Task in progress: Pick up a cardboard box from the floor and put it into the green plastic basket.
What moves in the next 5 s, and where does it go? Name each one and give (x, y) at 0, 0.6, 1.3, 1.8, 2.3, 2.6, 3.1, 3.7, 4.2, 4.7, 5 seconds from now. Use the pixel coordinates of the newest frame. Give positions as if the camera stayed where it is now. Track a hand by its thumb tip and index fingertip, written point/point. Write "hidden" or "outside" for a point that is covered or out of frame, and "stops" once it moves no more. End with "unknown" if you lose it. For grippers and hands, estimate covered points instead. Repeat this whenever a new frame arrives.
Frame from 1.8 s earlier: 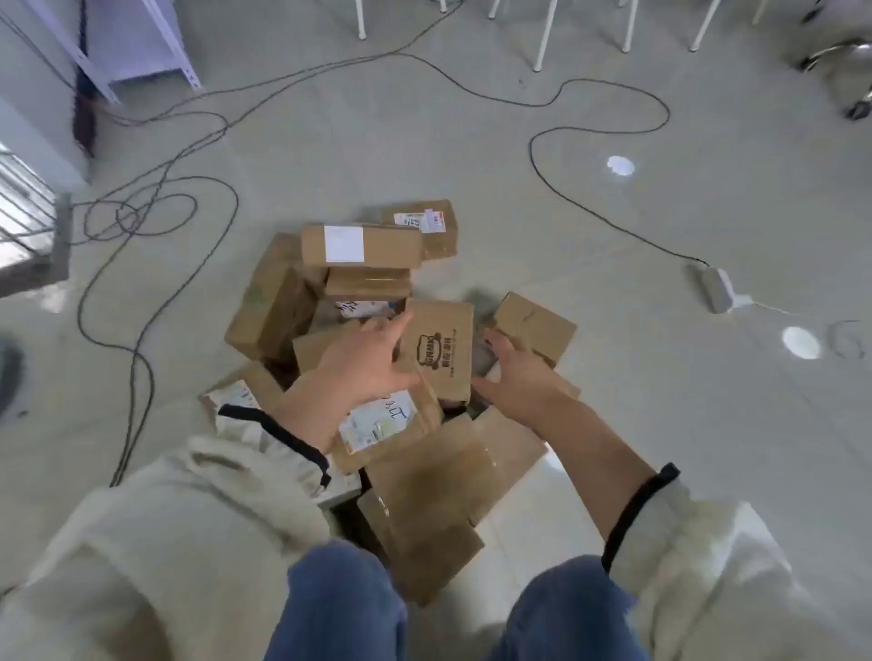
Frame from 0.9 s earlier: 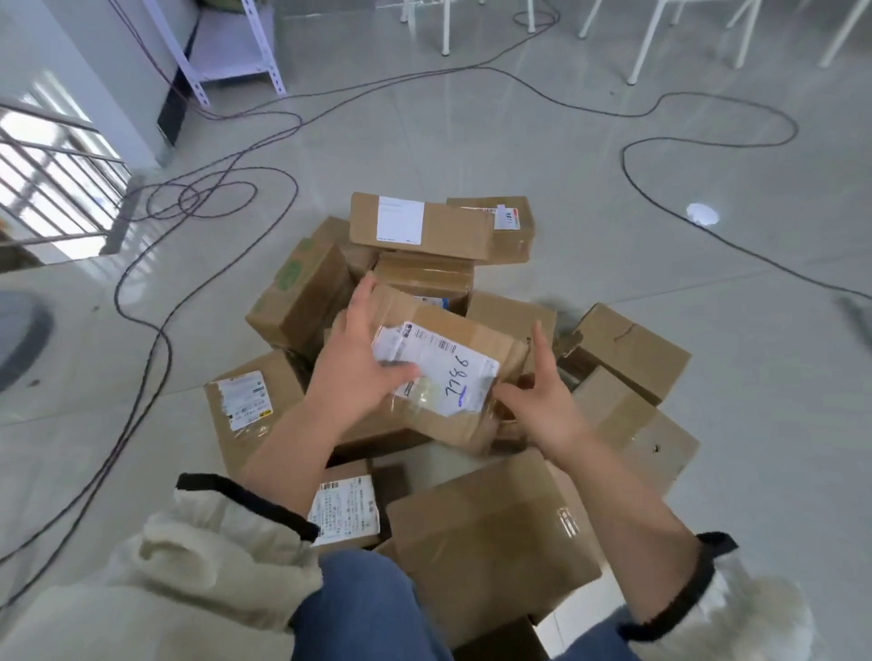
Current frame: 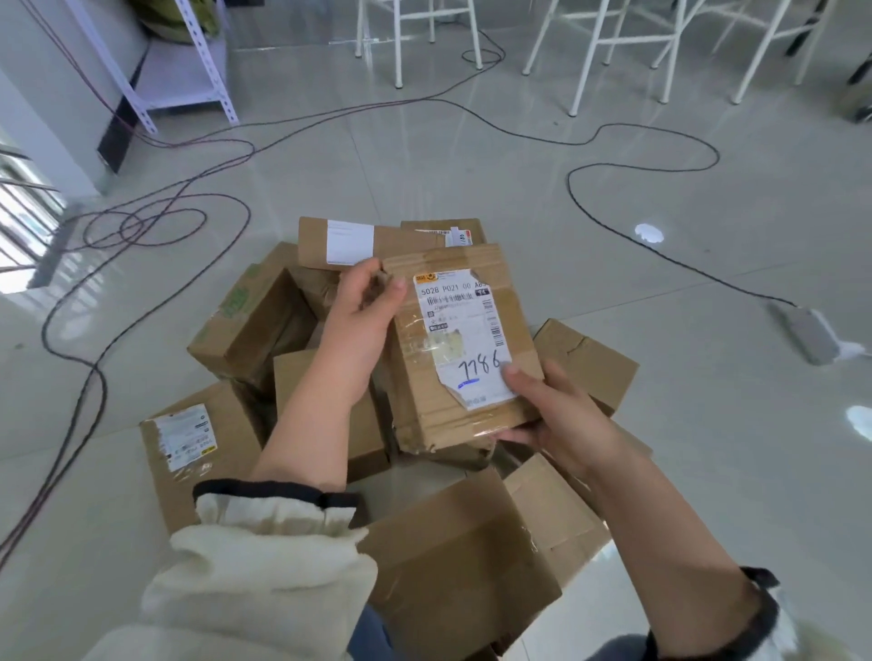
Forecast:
flat cardboard box with blue-underlined 7786 label: (456, 346) (441, 333) hidden hidden hidden hidden hidden hidden hidden hidden hidden
left hand: (407, 279)/(407, 261) (392, 278)/(406, 277) outside unknown
right hand: (499, 369)/(496, 359) (487, 393)/(472, 360) outside/(817, 93) unknown

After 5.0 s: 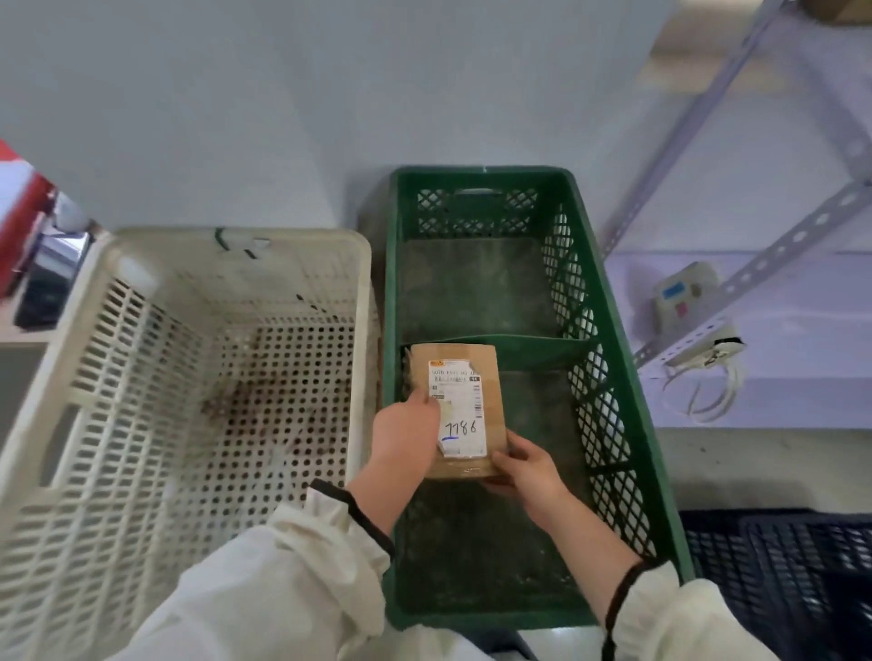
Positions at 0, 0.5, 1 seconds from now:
left hand: (413, 425)/(427, 394) (412, 435)/(427, 388) (425, 443)/(426, 392)

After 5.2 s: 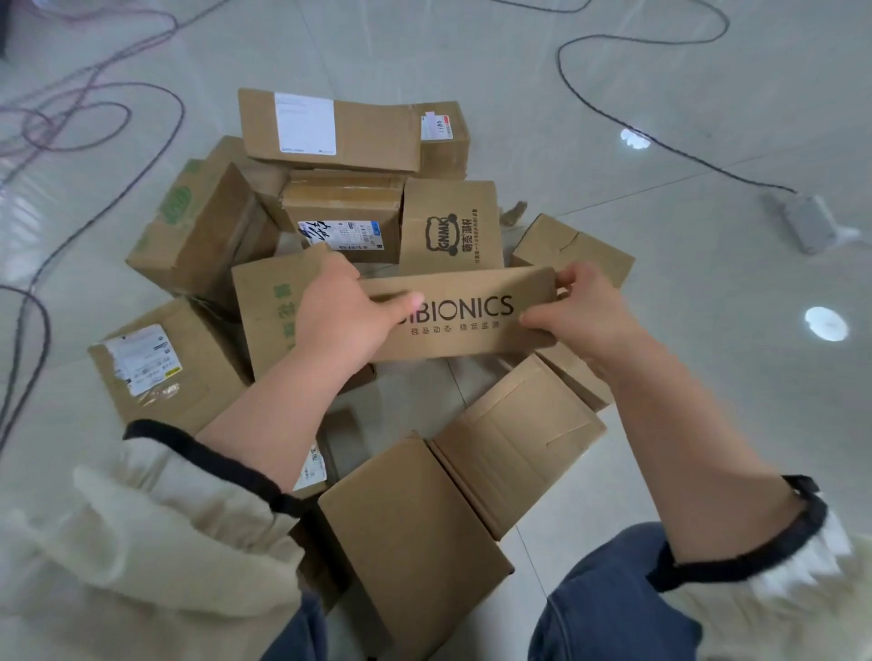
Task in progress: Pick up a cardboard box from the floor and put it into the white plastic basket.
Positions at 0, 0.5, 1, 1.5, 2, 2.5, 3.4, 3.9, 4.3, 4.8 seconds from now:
SIBIONICS cardboard box with A34 label: (456, 313) (452, 283) (508, 386) (509, 382) (506, 394) (506, 393) (508, 400) (517, 401) (513, 398) (507, 341)
left hand: (415, 286)/(363, 278) (392, 287)/(377, 278) (456, 404)/(433, 383) (441, 350)/(405, 363) (453, 354)/(438, 334) (482, 397)/(467, 402) (453, 399)/(450, 435) (449, 372)/(436, 364) (442, 364)/(423, 374) (417, 299)/(415, 320)
right hand: (516, 307)/(542, 284) (516, 306)/(523, 297) (555, 396)/(553, 405) (555, 326)/(572, 304) (548, 399)/(569, 402) (542, 355)/(547, 365) (530, 339)/(537, 331) (577, 391)/(597, 406) (563, 388)/(572, 392) (549, 375)/(561, 363)

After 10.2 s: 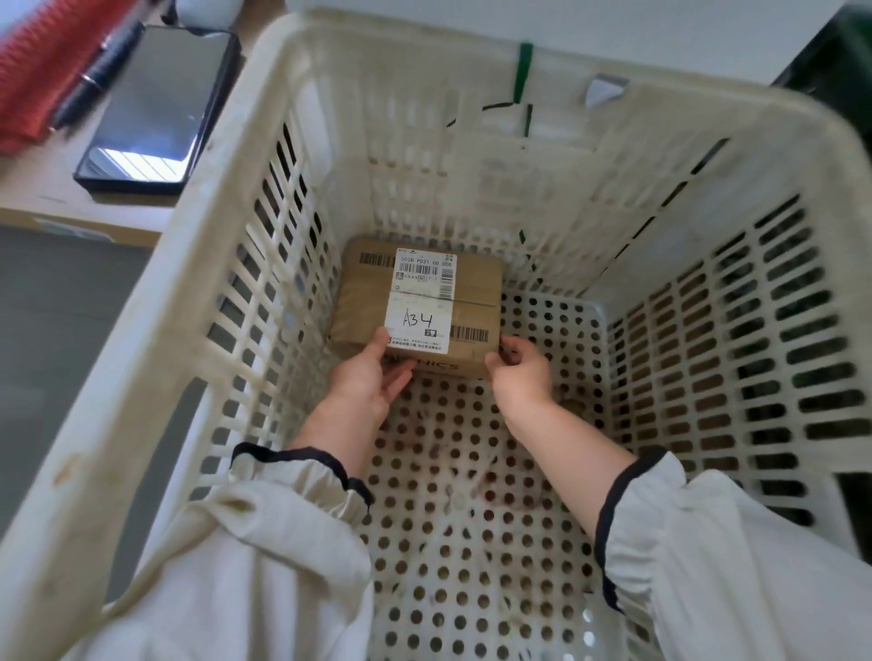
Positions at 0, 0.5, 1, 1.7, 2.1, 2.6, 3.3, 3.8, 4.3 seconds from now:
SIBIONICS cardboard box with A34 label: (418, 307) (436, 324) hidden hidden hidden hidden hidden hidden hidden
left hand: (390, 331)/(392, 341) (399, 302)/(326, 296) unknown
right hand: (491, 355)/(502, 336) (535, 347)/(544, 276) unknown

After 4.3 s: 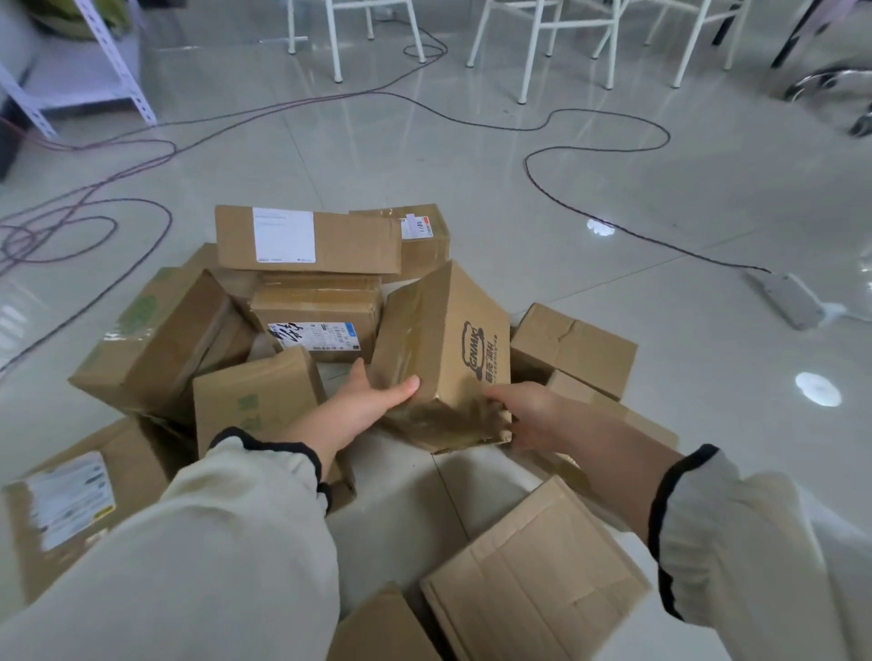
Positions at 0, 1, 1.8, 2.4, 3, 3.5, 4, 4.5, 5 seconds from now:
cardboard box with bear logo and bold 7786 label: (443, 357) (450, 371) (434, 387) hidden hidden hidden hidden hidden hidden
left hand: (419, 377)/(359, 358) (431, 379)/(423, 351) (404, 388)/(393, 387) unknown
right hand: (477, 388)/(483, 394) (483, 426)/(486, 424) (480, 403)/(473, 408) unknown

